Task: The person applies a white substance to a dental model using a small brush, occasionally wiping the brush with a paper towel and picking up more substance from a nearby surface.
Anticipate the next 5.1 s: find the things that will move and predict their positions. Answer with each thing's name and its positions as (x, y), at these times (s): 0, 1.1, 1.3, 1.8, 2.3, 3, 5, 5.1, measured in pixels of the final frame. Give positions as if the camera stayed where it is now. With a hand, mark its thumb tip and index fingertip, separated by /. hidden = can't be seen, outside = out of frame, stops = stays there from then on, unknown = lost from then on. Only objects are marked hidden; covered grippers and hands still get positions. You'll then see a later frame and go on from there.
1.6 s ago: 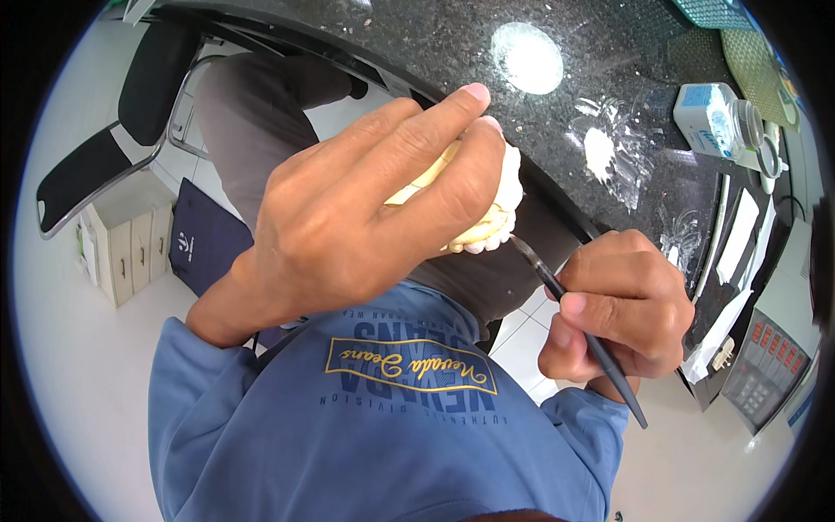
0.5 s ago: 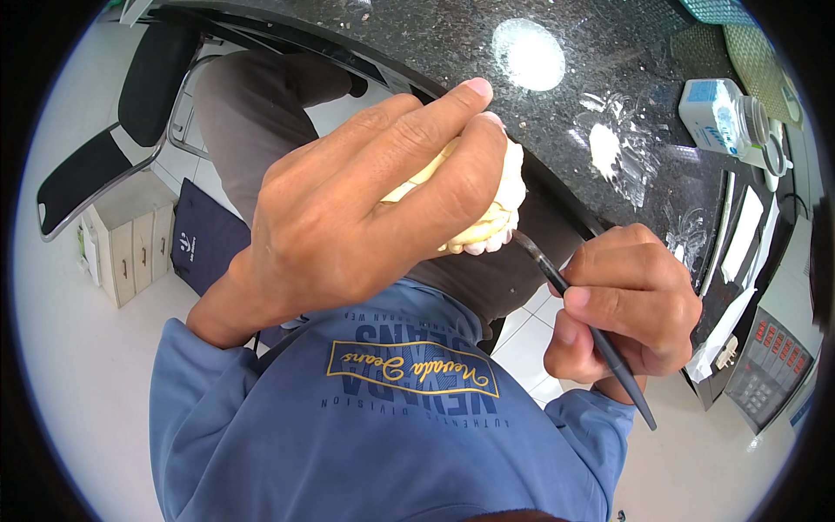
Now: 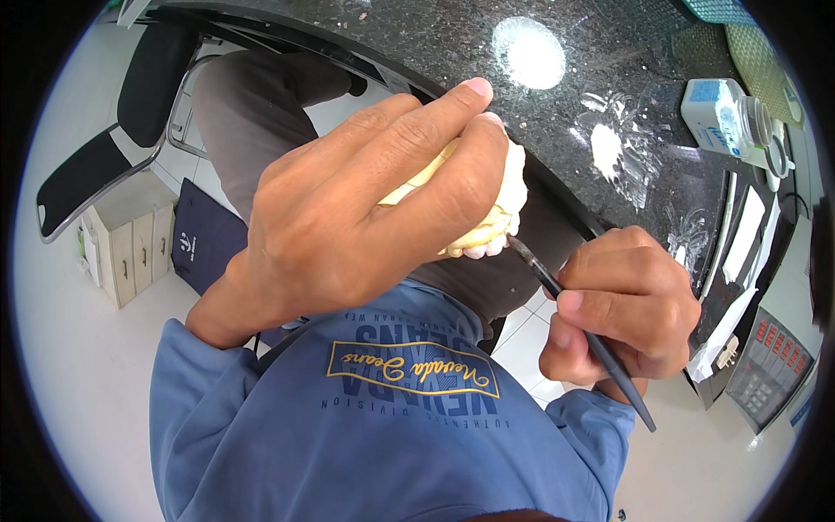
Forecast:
small dark-handled brush: (586, 333) (583, 332) (586, 332) (587, 331) (589, 330) (582, 331) (685, 283) (683, 291)
left hand: (471, 204)/(485, 113) (481, 219)/(486, 116) (478, 215)/(486, 116) (475, 212)/(488, 118) (481, 215)/(491, 116) (478, 216)/(486, 116) (473, 185)/(471, 108) (474, 185)/(474, 110)

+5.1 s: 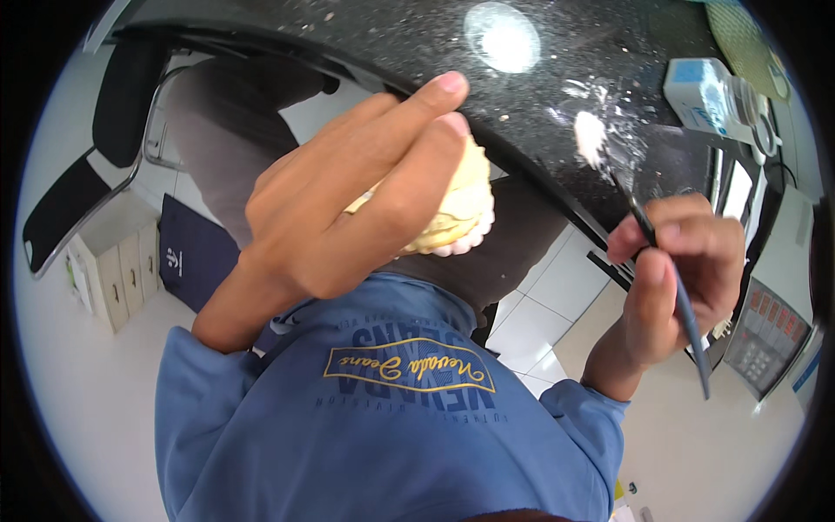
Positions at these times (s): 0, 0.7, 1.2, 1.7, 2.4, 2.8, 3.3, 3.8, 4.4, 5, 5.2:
small dark-handled brush: (672, 274) (574, 316) (573, 316) (569, 316) (579, 316) (604, 308) (677, 262) (676, 254) (583, 316) stops
left hand: (452, 181)/(447, 109) (453, 192)/(448, 117) (453, 191)/(450, 116) (442, 191)/(453, 119) (441, 193)/(454, 118) (447, 198)/(452, 116) (455, 181)/(435, 108) (455, 187)/(435, 108) (461, 196)/(450, 113) (465, 206)/(454, 117) unknown
right hand: (651, 249)/(664, 228) (532, 301)/(563, 285) (528, 300)/(559, 284) (527, 299)/(557, 284) (532, 305)/(563, 286) (573, 328)/(607, 284) (644, 193)/(651, 200) (645, 200)/(655, 198) (539, 304)/(575, 284) (538, 300)/(574, 280) (534, 299)/(569, 279)

